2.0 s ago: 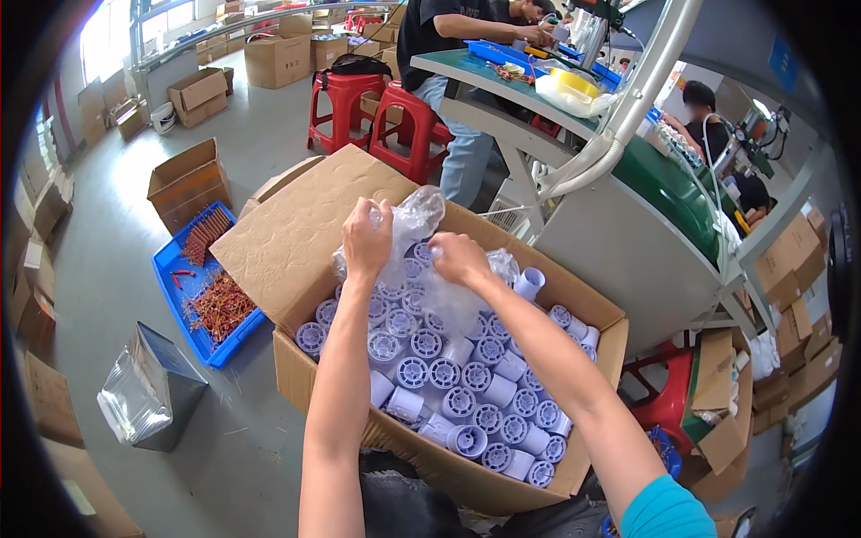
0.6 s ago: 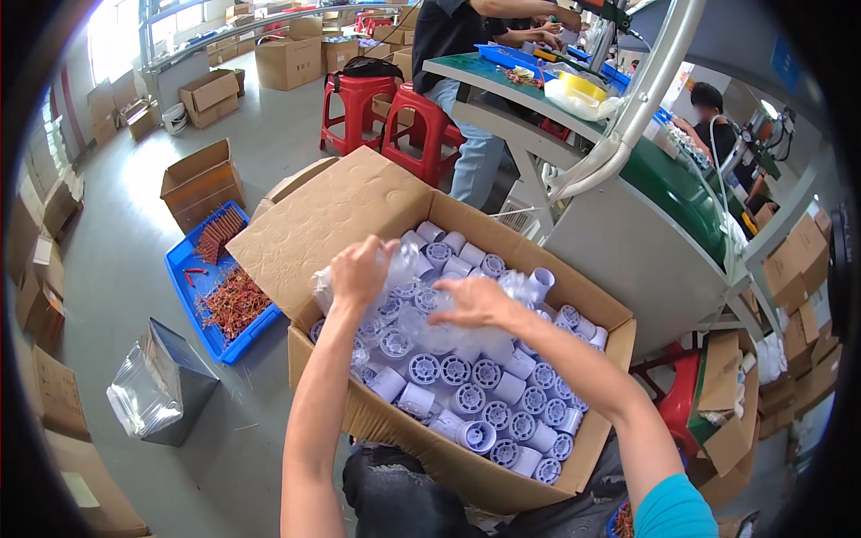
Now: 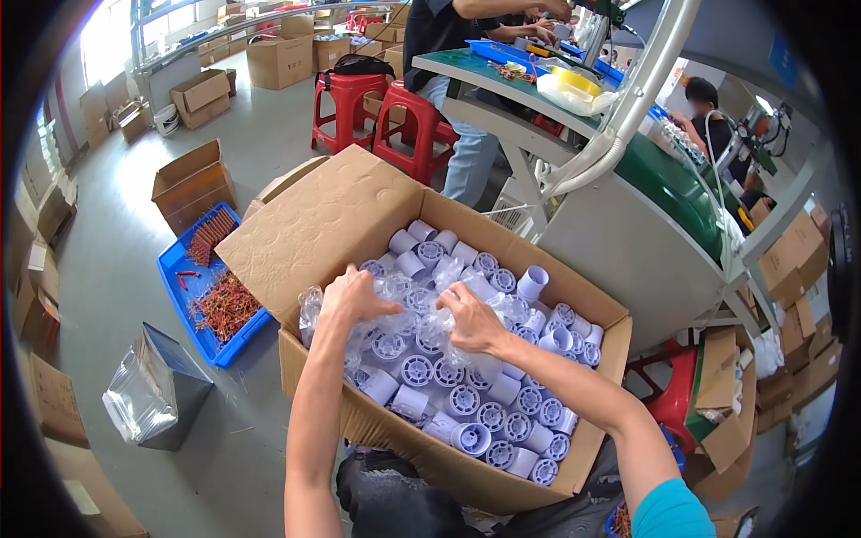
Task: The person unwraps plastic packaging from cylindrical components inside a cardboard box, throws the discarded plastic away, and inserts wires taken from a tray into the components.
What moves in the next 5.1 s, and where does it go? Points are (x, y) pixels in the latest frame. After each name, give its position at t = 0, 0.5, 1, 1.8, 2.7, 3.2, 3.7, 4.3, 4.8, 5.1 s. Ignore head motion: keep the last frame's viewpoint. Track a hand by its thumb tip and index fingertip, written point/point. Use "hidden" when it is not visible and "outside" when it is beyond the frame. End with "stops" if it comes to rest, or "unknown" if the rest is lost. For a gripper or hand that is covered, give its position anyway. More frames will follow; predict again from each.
clear plastic wrapping: (424, 320) (426, 300) (422, 321) (420, 310) (407, 291) (400, 283) (412, 306) (442, 301) (436, 315) (431, 315)
left hand: (398, 309)/(364, 290) (400, 253)/(390, 240) (402, 306)/(375, 274) (370, 287)/(363, 275) (366, 255)/(368, 244) (346, 227)/(331, 221) (377, 314)/(376, 300) (353, 306)/(350, 297) (350, 301)/(350, 300) (354, 296)/(354, 286)
right hand: (455, 323)/(444, 308) (445, 333)/(446, 329) (434, 309)/(426, 294) (435, 301)/(437, 292) (407, 280)/(405, 268) (423, 280)/(415, 263) (412, 288)/(410, 279) (454, 285)/(444, 274) (406, 338)/(407, 321) (410, 337)/(405, 328)

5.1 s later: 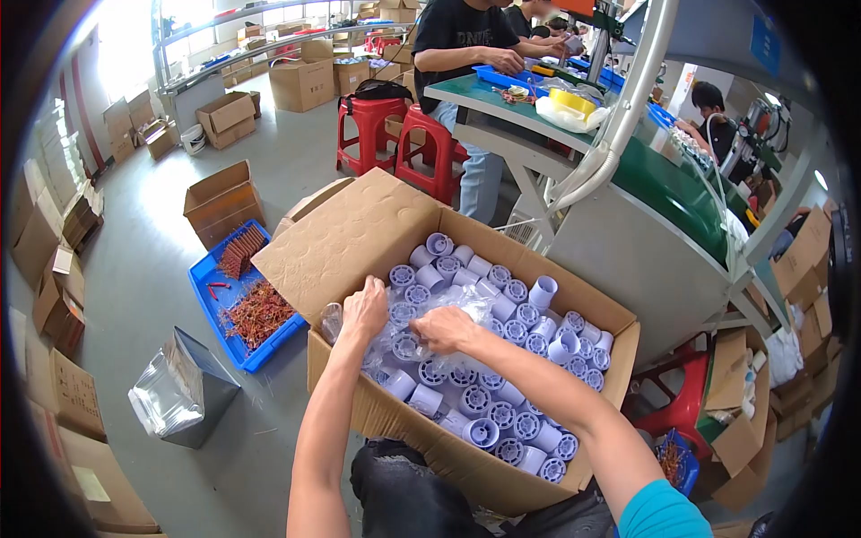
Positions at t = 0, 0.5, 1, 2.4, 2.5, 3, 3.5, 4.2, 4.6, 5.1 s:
clear plastic wrapping: (447, 320) (465, 314) (475, 317) (442, 356) (438, 353) (440, 339) (407, 339) (407, 344) (514, 369) (584, 350)
left hand: (377, 303)/(377, 294) (400, 304)/(403, 290) (401, 324)/(393, 317) (384, 347)/(377, 330) (380, 344)/(374, 330) (355, 293)/(354, 286) (358, 327)/(356, 321) (354, 311)/(350, 299) (354, 341)/(353, 333) (366, 325)/(354, 309)
right hand: (427, 340)/(423, 332) (467, 300)/(466, 289) (474, 297)/(468, 291) (422, 356)/(416, 348) (423, 349)/(419, 342) (437, 314)/(431, 300) (382, 366)/(381, 361) (428, 315)/(418, 307) (523, 344)/(517, 334) (610, 330)/(609, 300)

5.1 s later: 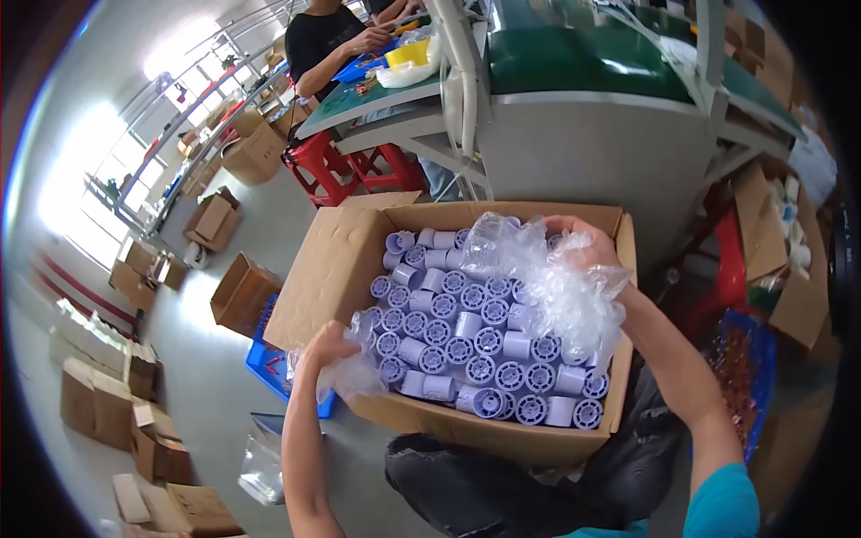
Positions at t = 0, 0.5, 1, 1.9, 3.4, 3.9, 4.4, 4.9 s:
clear plastic wrapping: (554, 282) (500, 297) (516, 302) (509, 314) (518, 344) (505, 337) (532, 295) (517, 301)
left hand: (354, 348)/(345, 338) (403, 262)/(420, 256) (500, 302)/(486, 289) (403, 378)/(405, 323) (349, 257)/(370, 255) (382, 271)/(387, 269) (492, 284)/(491, 279) (479, 268)/(464, 262)
right hand: (552, 258)/(542, 223) (539, 276)/(520, 257) (501, 285)/(488, 290) (506, 275)/(499, 283) (516, 325)/(483, 285) (500, 344)/(484, 336) (513, 284)/(506, 282) (508, 294)/(502, 288)

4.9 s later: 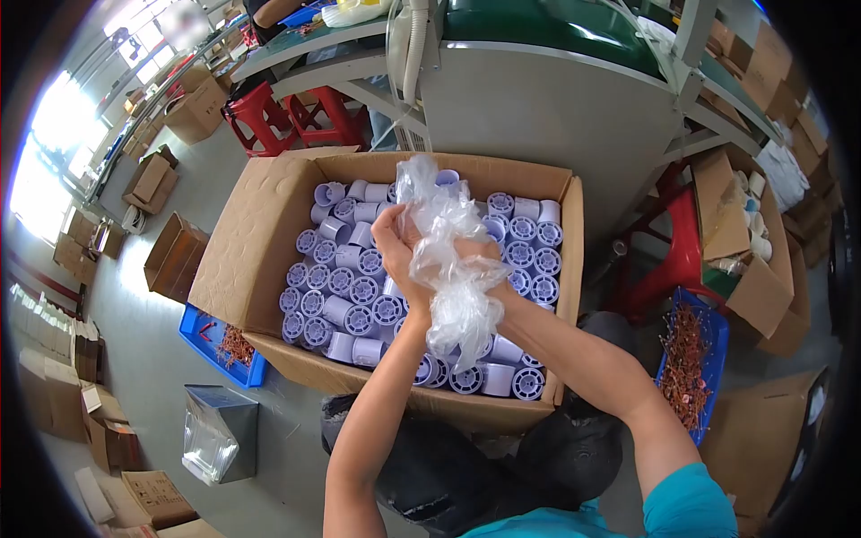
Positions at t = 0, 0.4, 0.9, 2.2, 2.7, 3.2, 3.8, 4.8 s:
clear plastic wrapping: (451, 256) (489, 230) (436, 288) (473, 240) (464, 245) (454, 245) (463, 258) (496, 253)
left hand: (409, 217)/(392, 210) (358, 216)/(332, 203) (394, 230)/(395, 223) (424, 219)/(434, 215) (442, 234)/(442, 224) (442, 245)/(439, 218) (422, 238)/(420, 226) (480, 245)/(464, 256)
right hand: (440, 248)/(435, 241) (472, 209)/(468, 194) (415, 294)/(397, 226) (473, 234)/(466, 206) (452, 224)/(452, 195) (447, 234)/(449, 177) (447, 231)/(441, 219) (481, 205)/(470, 208)

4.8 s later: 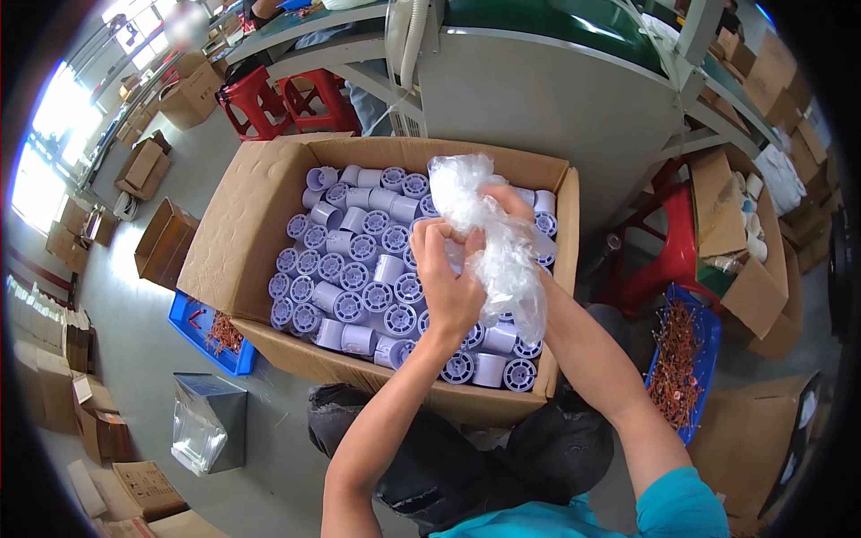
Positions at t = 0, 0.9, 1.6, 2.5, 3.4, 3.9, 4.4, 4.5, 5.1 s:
clear plastic wrapping: (491, 239) (437, 206) (437, 198) (423, 182) (427, 219) (407, 257) (415, 241) (416, 241) (631, 296)
left hand: (475, 231)/(458, 241) (452, 237)/(429, 221) (429, 226)/(423, 217) (452, 242)/(451, 223) (427, 251)/(428, 250) (376, 241)/(375, 244) outside unknown
right hand: (477, 191)/(465, 193) (451, 220)/(438, 174) (450, 213)/(442, 179) (458, 213)/(454, 207) (447, 238)/(453, 197) (413, 287)/(402, 226) (414, 271)/(415, 211) (413, 271)/(413, 210) (673, 340)/(705, 296)

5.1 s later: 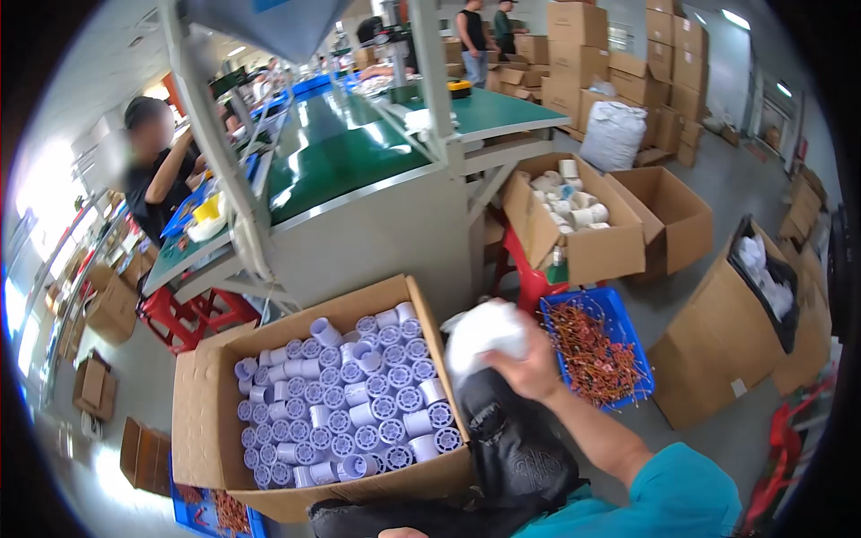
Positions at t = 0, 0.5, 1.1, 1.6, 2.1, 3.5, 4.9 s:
clear plastic wrapping: (484, 339) (833, 267) (775, 292) stops
lavender cylindrical component: hidden hidden hidden hidden hidden (338, 353) (386, 383)
blue tray of wires: (596, 350) (596, 350) (596, 350) (596, 350) (596, 350) (596, 350) (605, 334)
left hand: outside (289, 388)/(293, 367) (297, 398)/(294, 384) (287, 405)/(285, 390) (293, 402)/(293, 389) (355, 355)/(330, 342) (385, 386)/(395, 384)

